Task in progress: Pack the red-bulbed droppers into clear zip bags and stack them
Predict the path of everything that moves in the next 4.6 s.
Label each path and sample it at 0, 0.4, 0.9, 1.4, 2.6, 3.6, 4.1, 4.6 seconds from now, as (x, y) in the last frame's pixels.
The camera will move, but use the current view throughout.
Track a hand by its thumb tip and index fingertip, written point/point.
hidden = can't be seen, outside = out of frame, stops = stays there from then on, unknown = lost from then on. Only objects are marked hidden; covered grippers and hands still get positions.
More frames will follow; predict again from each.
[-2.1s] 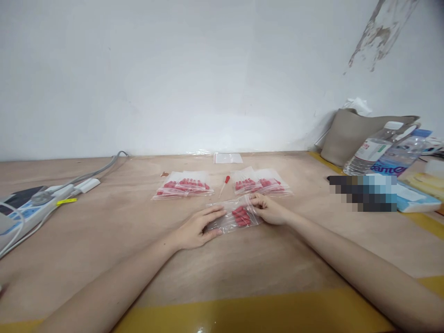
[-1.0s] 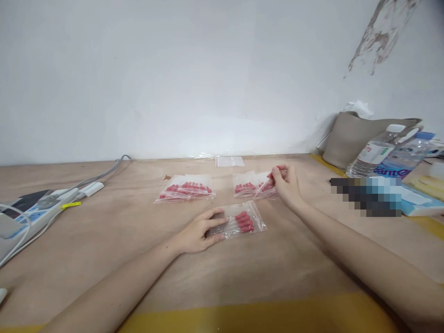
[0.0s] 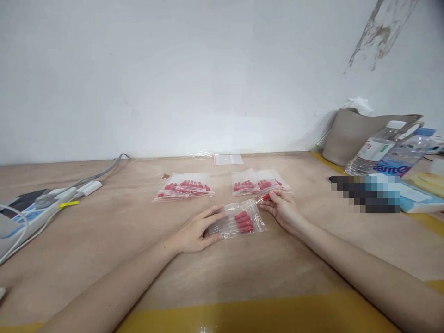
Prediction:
red-bulbed dropper: (255, 203) (244, 208) (237, 208) hidden hidden hidden hidden hidden
clear zip bag of droppers: (237, 220) (236, 219) (236, 218) (236, 218) (235, 219) (233, 196) (227, 187) (227, 186)
left hand: (221, 237)/(228, 215) (221, 236)/(229, 219) (221, 236)/(229, 216) (221, 234)/(223, 206) (213, 194)/(211, 189) (214, 200)/(214, 192) (217, 202)/(219, 190) (217, 197)/(217, 197)
right hand: (267, 191)/(272, 195) (255, 206)/(256, 204) (243, 206)/(244, 207) (249, 208)/(246, 209) (242, 190)/(239, 191) (243, 181)/(241, 181) (233, 184)/(234, 183) (239, 194)/(232, 190)

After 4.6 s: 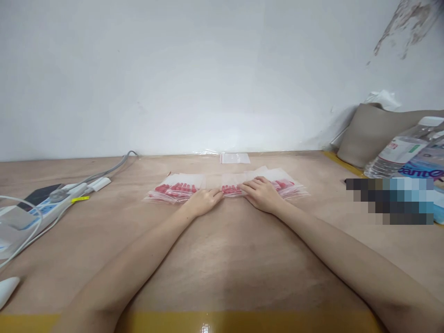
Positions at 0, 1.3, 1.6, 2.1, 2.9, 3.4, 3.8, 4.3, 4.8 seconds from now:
clear zip bag of droppers: (232, 186) (230, 186) (228, 186) (228, 187) (230, 187) (213, 185) stops
clear zip bag of droppers: hidden (257, 180) (257, 180) (257, 180) (257, 180) (255, 181) (239, 182) stops
left hand: (222, 197)/(222, 197) (220, 198)/(217, 200) (222, 199)/(220, 199) (220, 198)/(218, 200) (227, 201)/(234, 189) (218, 202)/(219, 194) (234, 196)/(236, 192) (230, 194)/(230, 196) (231, 194)/(228, 198)
right hand: (245, 194)/(238, 189) (247, 192)/(248, 197) (228, 196)/(231, 200) (230, 195)/(234, 199) (251, 198)/(249, 191) (251, 192)/(244, 192) (239, 192)/(232, 188) (257, 191)/(257, 195) (245, 194)/(246, 196)

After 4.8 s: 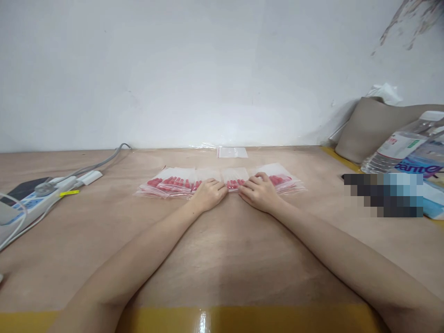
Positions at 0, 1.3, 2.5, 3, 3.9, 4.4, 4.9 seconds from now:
clear zip bag of droppers: (236, 179) (238, 181) (240, 181) (240, 179) (240, 180) (243, 181) (244, 182)
left hand: (227, 189)/(224, 193) (228, 187)/(235, 183) (234, 192)/(235, 193) (231, 187)/(230, 192) (232, 189)/(231, 193) (231, 189)/(232, 193) (238, 196)/(242, 187)
right hand: (241, 189)/(242, 191) (253, 191)/(253, 193) (255, 196)/(247, 190) (252, 192)/(250, 192) (241, 188)/(244, 193) (263, 189)/(265, 193) (267, 189)/(266, 177)

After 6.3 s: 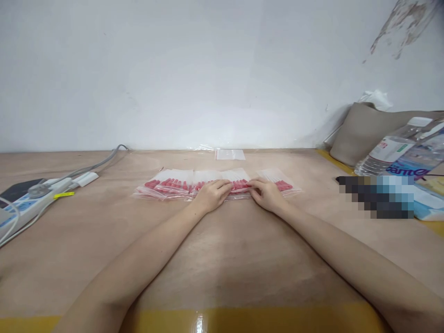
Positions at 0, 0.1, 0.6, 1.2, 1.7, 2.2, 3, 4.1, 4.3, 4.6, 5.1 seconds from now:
clear zip bag of droppers: (277, 180) (277, 180) (277, 180) (277, 180) (277, 180) (277, 180) (277, 181) (265, 170) (240, 181) (236, 180) (236, 181)
left hand: (231, 190)/(234, 189) (229, 191)/(235, 188) (225, 191)/(228, 191) (226, 194)/(227, 195) (226, 192)/(226, 193) (226, 192)/(225, 196) (229, 188)/(235, 191) (247, 192)/(251, 189) (234, 187)/(233, 176) (227, 190)/(230, 191) (227, 192)/(229, 193)
right hand: (251, 188)/(245, 184) (251, 186)/(243, 185) (248, 190)/(243, 190) (250, 191)/(252, 194) (231, 190)/(231, 192) (244, 191)/(243, 192) (277, 199)/(269, 182) (269, 167)/(271, 170) (250, 178)/(250, 178) (247, 195)/(246, 178) (255, 191)/(251, 187)

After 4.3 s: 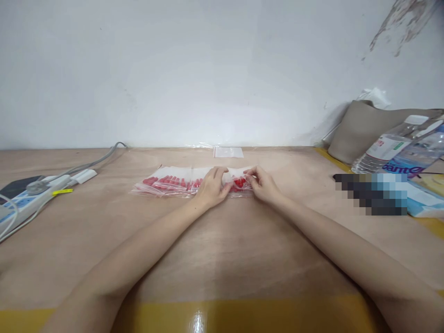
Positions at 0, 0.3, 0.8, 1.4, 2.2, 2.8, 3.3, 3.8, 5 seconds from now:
clear zip bag of droppers: (203, 178) (203, 178) (203, 178) (203, 178) (203, 178) (203, 178) (205, 179) (227, 174) hidden
clear zip bag of droppers: (237, 179) (234, 178) (233, 178) (236, 180) (235, 180) (235, 180) (236, 180) (260, 176) hidden
left hand: (232, 184)/(231, 174) (225, 188)/(228, 188) (224, 190)/(227, 190) (223, 189)/(226, 191) (223, 189)/(223, 192) (225, 192)/(226, 194) (209, 190)/(215, 182) (231, 185)/(234, 178) (186, 185)/(189, 179)
right hand: (248, 176)/(248, 176) (245, 193)/(244, 176) (252, 189)/(248, 185) (255, 188)/(256, 193) (233, 186)/(234, 190) (250, 189)/(257, 192) (246, 190)/(236, 184) (274, 184)/(261, 177) (251, 189)/(250, 183)

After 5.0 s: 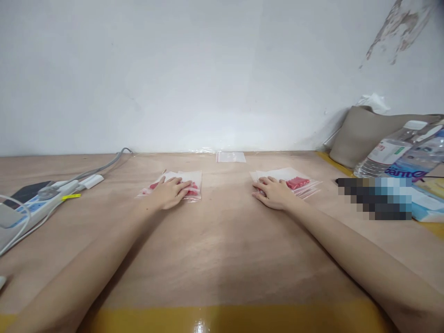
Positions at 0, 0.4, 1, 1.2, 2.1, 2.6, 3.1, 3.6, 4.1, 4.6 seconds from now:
clear zip bag of droppers: (179, 181) (230, 183) (230, 184) (230, 183) (229, 185) (230, 185) (232, 184) (286, 179) stops
clear zip bag of droppers: hidden (168, 183) (168, 183) (168, 183) (168, 183) (168, 183) (168, 183) (174, 184) (202, 182) (221, 186)
left hand: (191, 190)/(194, 183) (231, 194)/(232, 186) (217, 195)/(219, 196) (218, 195)/(219, 196) (219, 194)/(220, 196) (217, 196)/(221, 197) (219, 199)/(217, 182) (175, 200)/(179, 184) (212, 183)/(210, 182) (222, 200)/(226, 188)
right hand: (254, 193)/(254, 187) (241, 196)/(239, 188) (247, 189)/(245, 194) (248, 188)/(246, 193) (228, 191)/(230, 195) (249, 189)/(251, 194) (247, 188)/(241, 189) (302, 186)/(300, 183) (241, 193)/(240, 191) (239, 203)/(232, 199)

